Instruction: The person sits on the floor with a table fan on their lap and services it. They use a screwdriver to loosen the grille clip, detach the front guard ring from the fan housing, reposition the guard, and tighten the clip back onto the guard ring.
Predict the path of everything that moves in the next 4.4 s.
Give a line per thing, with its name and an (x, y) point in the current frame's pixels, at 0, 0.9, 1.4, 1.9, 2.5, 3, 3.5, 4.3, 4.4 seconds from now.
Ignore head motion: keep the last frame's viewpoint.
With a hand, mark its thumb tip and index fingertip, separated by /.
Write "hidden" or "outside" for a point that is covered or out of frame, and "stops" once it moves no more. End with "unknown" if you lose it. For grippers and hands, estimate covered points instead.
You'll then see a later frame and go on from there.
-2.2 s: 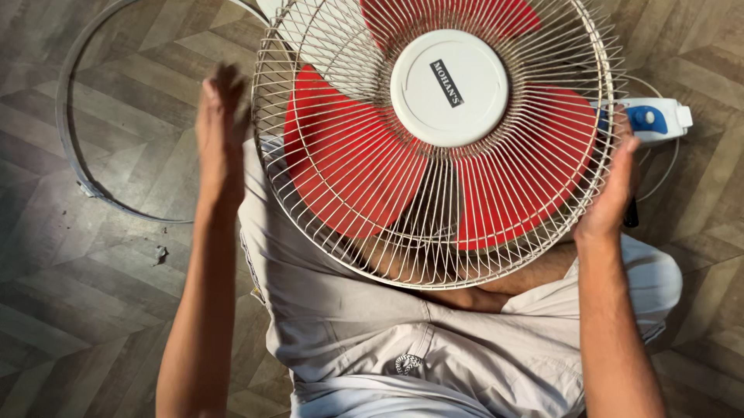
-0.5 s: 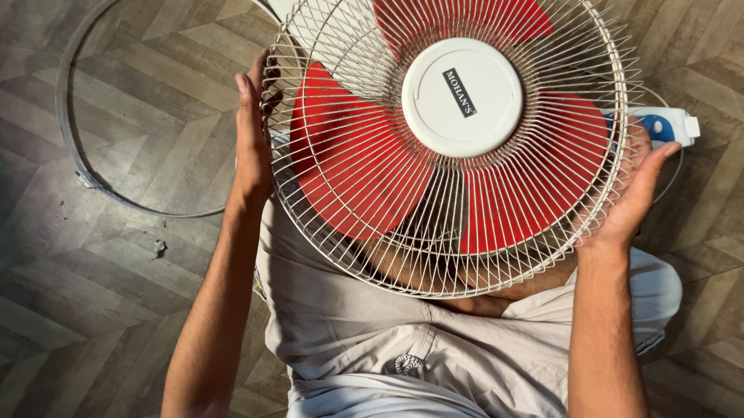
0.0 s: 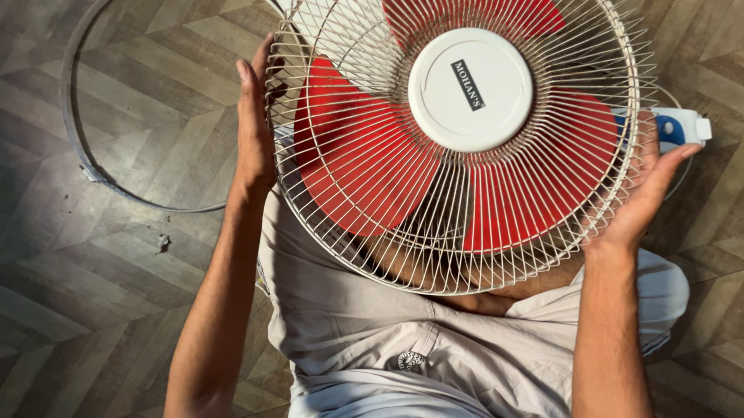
table fan with red blades and wire guard: (470, 89) (475, 103) stops
white plastic guard ring with clip: (179, 91) (182, 96) (147, 124) (148, 170) (150, 289) (178, 278) (205, 301) (276, 316) (280, 313)
black-handled screwdriver: (662, 209) (662, 209) (662, 209) (686, 198) (668, 203) (650, 232) stops
left hand: (239, 77)/(268, 38) (122, 170)/(69, 172) (76, 190)/(46, 194) unknown
right hand: (692, 161)/(632, 110) outside (629, 223)/(659, 211) (652, 207)/(664, 214) (638, 232)/(643, 221) (590, 233)/(579, 225) unknown

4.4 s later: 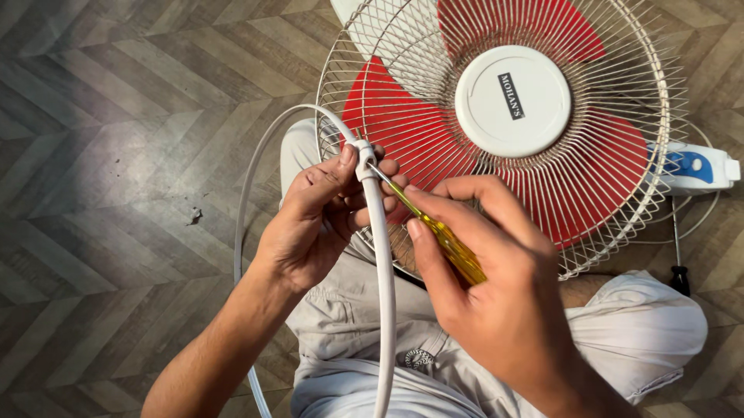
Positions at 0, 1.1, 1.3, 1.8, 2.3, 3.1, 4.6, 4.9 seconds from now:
white plastic guard ring with clip: (312, 267) (294, 222) (295, 221) (391, 206) (413, 198) (429, 211) (448, 213) (442, 203)
yellow-handled screwdriver: (439, 232) (473, 238) (494, 233) (606, 254) (636, 270) (681, 273) (657, 286) (664, 286)
left hand: (342, 149)/(378, 156) (370, 159)/(394, 149) (389, 152)/(412, 144) (556, 162)/(560, 166) (607, 186)/(603, 191) (594, 173)/(603, 177) (611, 179)/(617, 182) (619, 190)/(622, 191)
right hand: (417, 228)/(418, 190) (472, 229)/(477, 209) (477, 230)/(504, 222) (594, 247)/(624, 235) (646, 280)/(667, 269) (700, 291)/(710, 273) (686, 307)/(670, 298) (702, 303)/(679, 307)

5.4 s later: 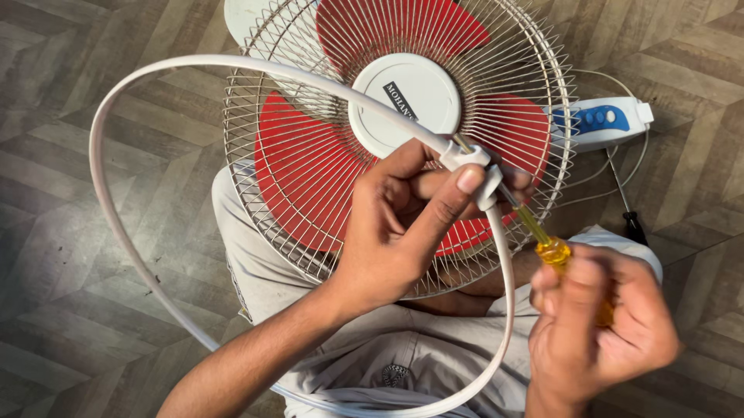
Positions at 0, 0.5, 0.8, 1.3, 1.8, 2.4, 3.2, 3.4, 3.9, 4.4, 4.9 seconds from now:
table fan with red blades and wire guard: (405, 106) (405, 106) (405, 106) (405, 106) (405, 106) (405, 106) (405, 106) (405, 106) (405, 106) (405, 106) (388, 127)
white plastic guard ring with clip: (302, 236) (303, 233) (306, 235) (291, 244) (423, 206) (401, 121) (397, 121) (394, 119) (399, 120) (393, 132) (385, 139)
yellow-handled screwdriver: (553, 252) (525, 242) (588, 268) (645, 219) (683, 206) (669, 81) (646, 81) (649, 76) (664, 92) (646, 105) (635, 165)
left hand: (469, 180)/(481, 178) (464, 167)/(477, 162) (465, 162)/(476, 157) (489, 207)/(485, 187) (228, 285)/(209, 262) (203, 151)/(203, 147) (201, 129)/(213, 128) (194, 126)/(210, 126) (193, 130)/(209, 125) (201, 148)/(213, 140) (235, 246)/(245, 234)
right hand: (568, 260)/(579, 260) (532, 263)/(548, 227) (550, 266)/(563, 256) (538, 195)/(603, 211) (634, 151)/(654, 143) (605, 69)/(654, 65) (587, 78)/(630, 73) (588, 74)/(633, 73) (600, 81)/(645, 84) (587, 103)/(626, 104) (583, 163)/(614, 165)

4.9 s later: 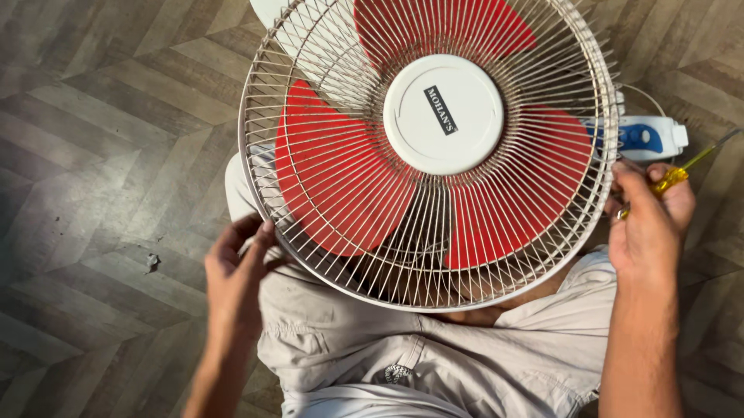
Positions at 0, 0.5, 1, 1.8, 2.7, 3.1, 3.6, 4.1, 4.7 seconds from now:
table fan with red blades and wire guard: (443, 114) (441, 115) (440, 120) (453, 79) (481, 68) (454, 92) stops
white plastic guard ring with clip: (428, 128) (425, 127) (424, 133) (414, 99) (427, 88) (436, 91) (217, 197) (197, 275) (263, 298)
yellow-handled screwdriver: (674, 176) (643, 237) (639, 250) (547, 271) (629, 251) (714, 204) (726, 185) (421, 190) (436, 270)
left hand: (265, 225)/(272, 214) (290, 255)/(284, 239) (289, 262)/(278, 244) (321, 217)/(291, 185) (316, 215)/(237, 176) (300, 224)/(260, 188) (226, 308)/(186, 291) (303, 240)/(313, 197) (307, 168)/(344, 167)
right hand: (620, 171)/(652, 175) (581, 240)/(621, 236) (573, 252)/(615, 245) (483, 263)/(521, 262) (591, 230)/(612, 222) (630, 173)/(685, 185) (538, 184)/(642, 175) (326, 250)/(388, 211) (436, 283)/(442, 255)

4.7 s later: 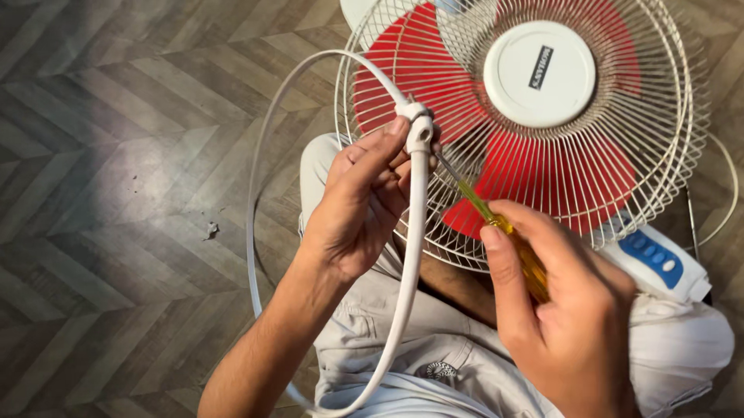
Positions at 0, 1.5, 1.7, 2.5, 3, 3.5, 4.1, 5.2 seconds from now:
white plastic guard ring with clip: (336, 232) (362, 236) (360, 233) (359, 221) (346, 220) (362, 220) (352, 213) (367, 216)
yellow-handled screwdriver: (498, 223) (522, 235) (514, 240) (544, 291) (551, 293) (553, 297) (541, 281) (562, 297)
left hand: (394, 123)/(424, 128) (432, 142)/(452, 138) (431, 151)/(452, 139) (467, 197)/(479, 184) (474, 200)/(485, 182) (475, 203)/(488, 189) (483, 199)/(492, 188) (504, 206)/(515, 194)
right hand: (497, 233)/(505, 211) (507, 226)/(521, 202) (514, 240)/(528, 224) (522, 289)/(568, 281) (533, 298)/(568, 294) (543, 307)/(572, 298) (539, 296)/(552, 286) (547, 287)/(580, 300)

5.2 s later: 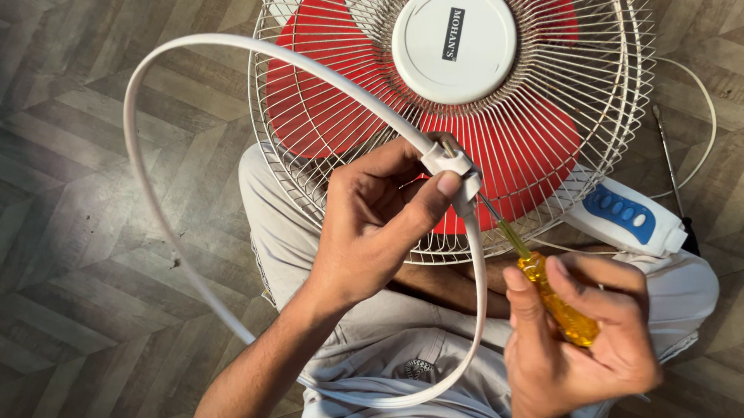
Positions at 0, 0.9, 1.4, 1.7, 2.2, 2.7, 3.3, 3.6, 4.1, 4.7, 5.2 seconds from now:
white plastic guard ring with clip: (305, 221) (313, 222) (301, 223) (313, 225) (307, 222) (322, 221) (324, 224) (312, 223) (340, 226) (331, 224) (338, 221)
yellow-handled screwdriver: (534, 267) (526, 269) (533, 273) (533, 276) (535, 283) (548, 280) (540, 281) (534, 280) (524, 286) (543, 285) (538, 274)
left hand: (450, 183)/(463, 166) (446, 179)/(460, 164) (446, 193)/(461, 168) (451, 196)/(467, 174) (459, 196)/(474, 176) (455, 189)/(471, 176) (453, 186)/(466, 175) (445, 186)/(457, 177) (447, 184)/(463, 176) (453, 189)/(470, 174) (457, 188)/(476, 172)
right hand: (516, 259)/(552, 267) (524, 287)/(545, 264) (517, 264)/(548, 268) (538, 285)/(540, 263) (544, 281)/(561, 260) (535, 281)/(561, 277) (520, 287)/(548, 289) (550, 297)/(551, 263) (500, 296)/(536, 280) (513, 294)/(538, 292) (549, 280)/(555, 273)

